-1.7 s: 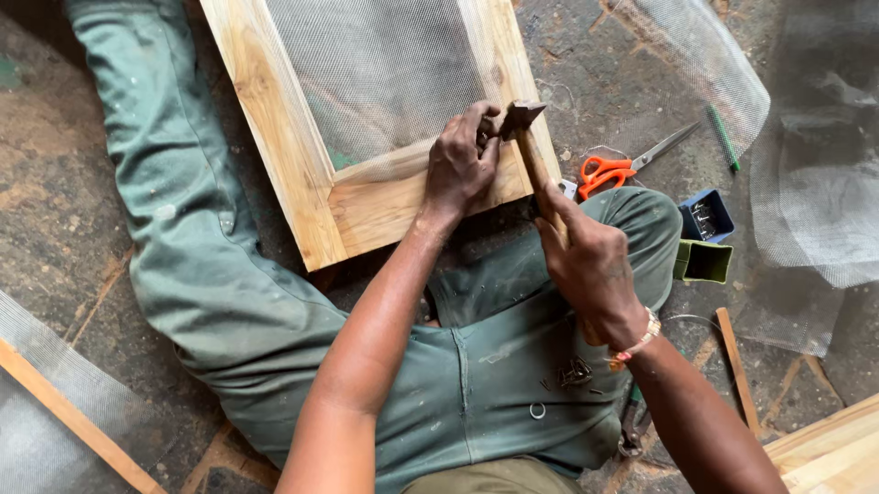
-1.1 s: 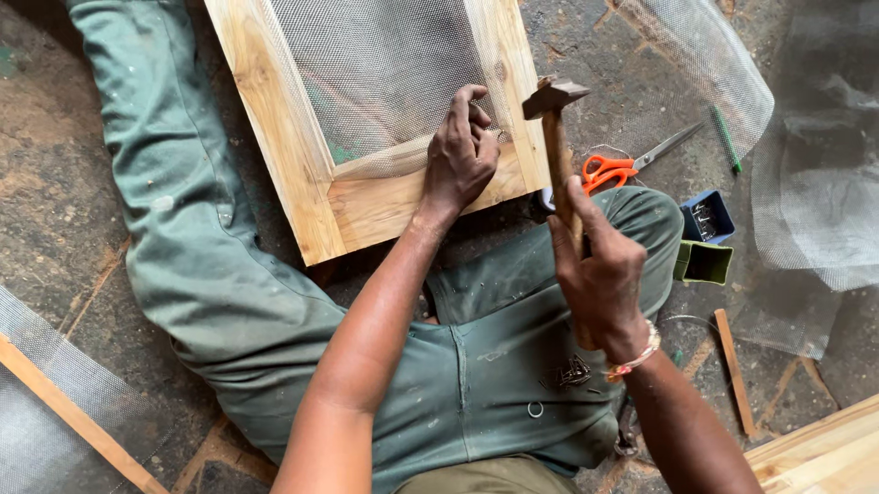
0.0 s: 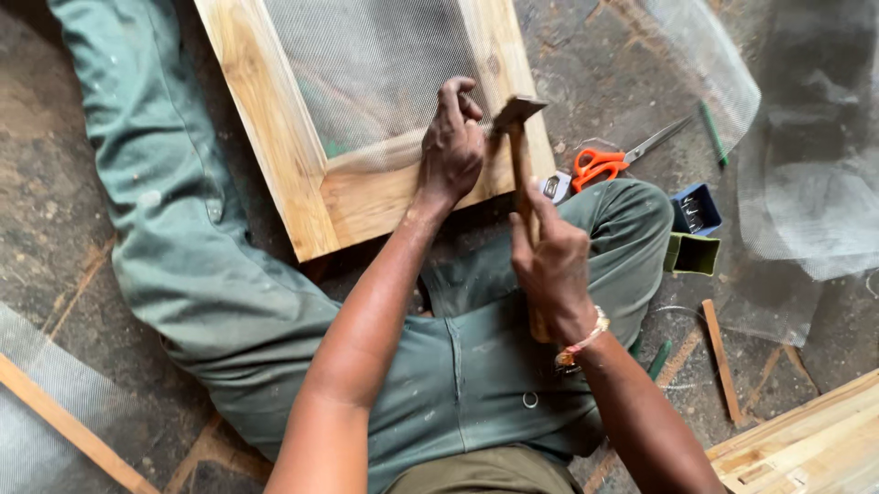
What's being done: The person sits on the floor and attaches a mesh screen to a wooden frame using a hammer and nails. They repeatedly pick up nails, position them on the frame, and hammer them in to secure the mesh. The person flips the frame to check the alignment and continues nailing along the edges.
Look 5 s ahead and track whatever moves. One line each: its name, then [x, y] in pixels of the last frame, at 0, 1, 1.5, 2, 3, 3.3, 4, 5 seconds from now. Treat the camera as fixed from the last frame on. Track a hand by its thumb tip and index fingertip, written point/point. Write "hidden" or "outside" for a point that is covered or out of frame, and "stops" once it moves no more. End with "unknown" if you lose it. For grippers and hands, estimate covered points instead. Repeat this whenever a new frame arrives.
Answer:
wooden-handled hammer: [523, 185] [534, 173] [545, 161] [558, 164] [544, 169] [548, 169] [550, 175] [549, 160]
left hand: [467, 123]/[469, 83] [461, 128]/[465, 86] [461, 125]/[465, 83] [462, 129]/[464, 89] [462, 128]/[470, 99] [472, 184]/[480, 173] [424, 265]/[433, 257] [439, 137]/[442, 136]
right hand: [523, 215]/[533, 180] [537, 215]/[544, 176] [560, 206]/[554, 169] [558, 205]/[564, 175] [553, 211]/[554, 175] [550, 208]/[557, 175] [552, 210]/[562, 180] [549, 202]/[561, 168]

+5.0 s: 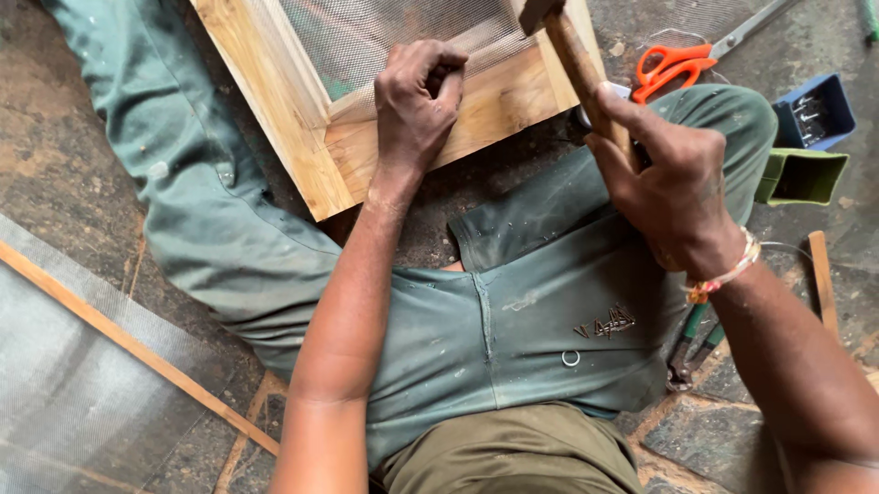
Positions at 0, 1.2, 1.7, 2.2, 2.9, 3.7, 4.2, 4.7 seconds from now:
wooden-handled hammer: [588, 85] [543, 108] [540, 107] [537, 105] [499, 131] [504, 140] [513, 146] [483, 172]
left hand: [456, 65]/[458, 64] [447, 70]/[452, 65] [448, 69]/[453, 54] [451, 70]/[452, 53] [443, 74]/[428, 36] [433, 100]/[431, 67] [461, 176]/[439, 98] [465, 182]/[417, 98]
right hand: [590, 141]/[602, 96] [559, 164]/[556, 122] [556, 164]/[553, 119] [556, 161]/[551, 119] [504, 176]/[508, 130] [512, 182]/[514, 148] [512, 213]/[525, 156] [490, 211]/[505, 165]

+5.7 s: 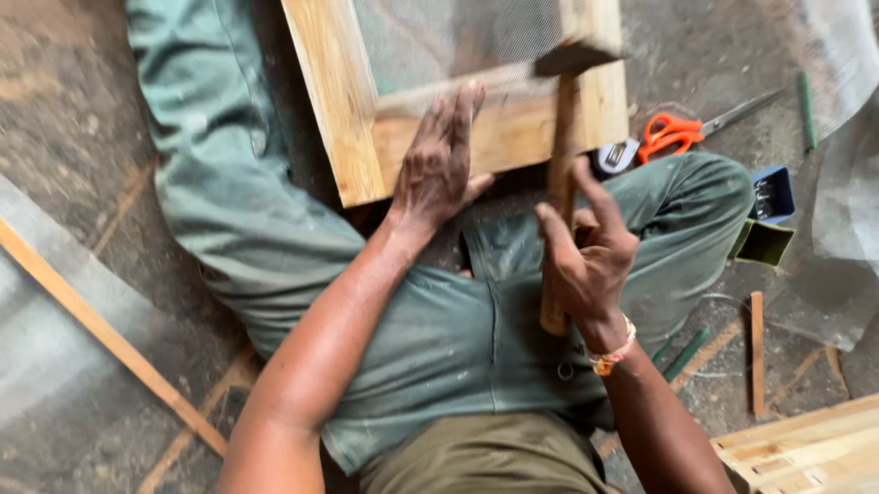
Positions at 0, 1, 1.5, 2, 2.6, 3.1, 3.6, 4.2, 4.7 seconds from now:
wooden-handled hammer: [562, 162] [523, 165] [572, 155] [619, 169] [626, 190] [623, 186] [620, 183] [615, 175] [592, 145]
small metal nail: hidden hidden hidden hidden hidden hidden [610, 342] [608, 330] [515, 287]
left hand: [489, 178]/[464, 83] [491, 182]/[458, 85] [488, 182]/[463, 92] [487, 180]/[489, 106] [613, 355]/[611, 326] [608, 352]/[608, 333] [607, 351]/[609, 339] [604, 331]/[604, 326] [505, 288]/[501, 284]
right hand: [539, 213]/[574, 162] [529, 218]/[537, 178] [565, 223]/[586, 173] [616, 215]/[629, 175] [617, 219]/[636, 180] [615, 212]/[632, 175] [612, 211]/[627, 173] [612, 209]/[624, 170] [595, 200]/[605, 154]

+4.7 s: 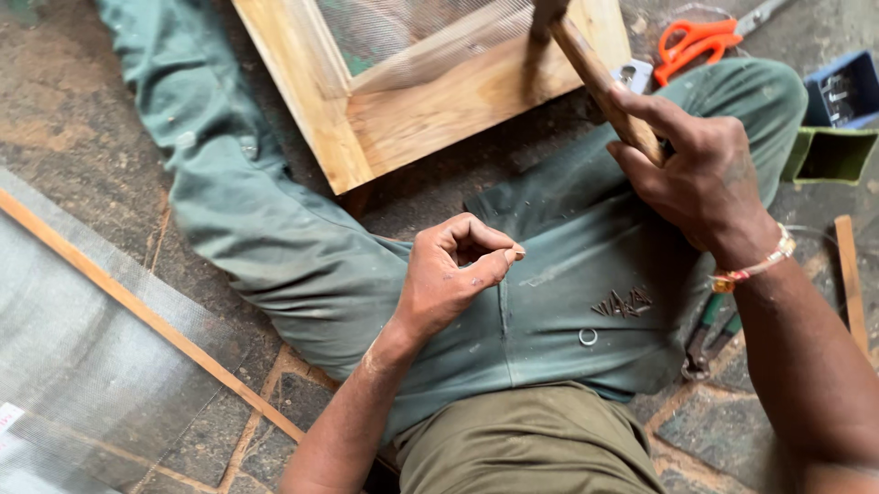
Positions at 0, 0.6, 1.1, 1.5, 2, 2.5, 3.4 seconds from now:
wooden-handled hammer: [602, 88] [516, 113] [513, 110] [513, 127] [502, 137] [487, 148] [487, 139]
small metal nail: [519, 254] [440, 169] hidden hidden hidden hidden hidden
left hand: [508, 255]/[505, 252] [422, 182]/[433, 166] [411, 113]/[419, 89] [415, 120]/[408, 78] [415, 116]/[410, 79] [411, 117]/[408, 79] [414, 103]/[408, 80]
right hand: [615, 150]/[616, 95] [549, 172]/[529, 127] [543, 168]/[523, 123] [544, 188]/[527, 138] [528, 200]/[512, 150] [506, 206]/[491, 150] [510, 203]/[496, 149]

